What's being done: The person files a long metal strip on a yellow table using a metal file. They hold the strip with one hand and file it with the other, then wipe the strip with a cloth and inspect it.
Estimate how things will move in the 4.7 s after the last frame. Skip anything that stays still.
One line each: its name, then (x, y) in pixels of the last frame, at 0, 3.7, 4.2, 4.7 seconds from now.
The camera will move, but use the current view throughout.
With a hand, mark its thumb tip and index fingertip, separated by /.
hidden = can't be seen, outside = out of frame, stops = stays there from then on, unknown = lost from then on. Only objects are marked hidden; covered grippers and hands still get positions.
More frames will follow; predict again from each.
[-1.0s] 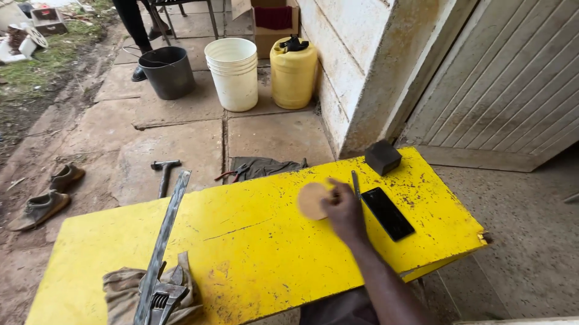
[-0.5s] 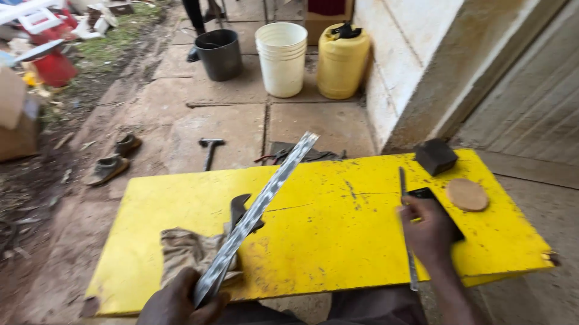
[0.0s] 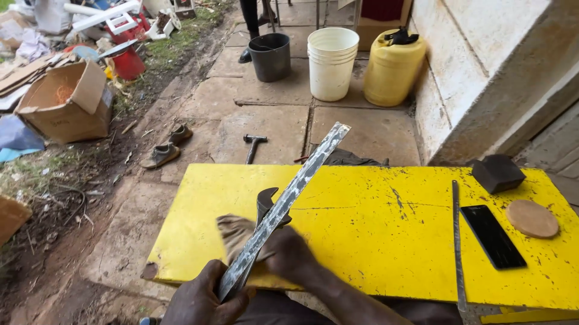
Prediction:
long metal strip: (281, 212) (298, 273) (300, 274) (310, 275)
beige cloth rag: (241, 237) (407, 197) stops
left hand: (249, 292)/(226, 288) (147, 264)/(136, 261) (153, 262)/(144, 261) (151, 265)/(145, 262)

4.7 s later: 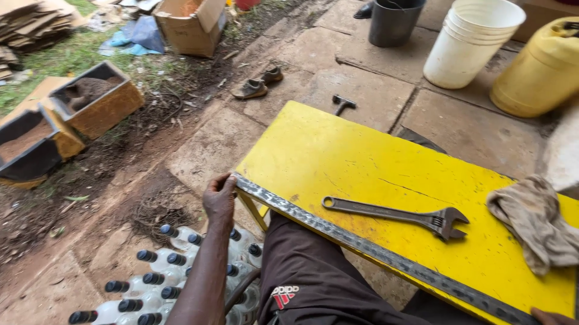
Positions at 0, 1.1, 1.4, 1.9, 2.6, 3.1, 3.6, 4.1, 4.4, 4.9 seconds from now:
long metal strip: (371, 250) (356, 246) (364, 252) (366, 254) (367, 253) (368, 249) (367, 257) (366, 244) (367, 243) (369, 253)
left hand: (235, 178)/(231, 174) (233, 178)/(229, 174) (236, 179)/(231, 177) (301, 225)/(297, 202) (303, 223)/(291, 202) (305, 222)/(296, 208) (302, 223)/(299, 209) (303, 205)/(301, 209) (302, 203)/(300, 208) (297, 208)/(297, 203)

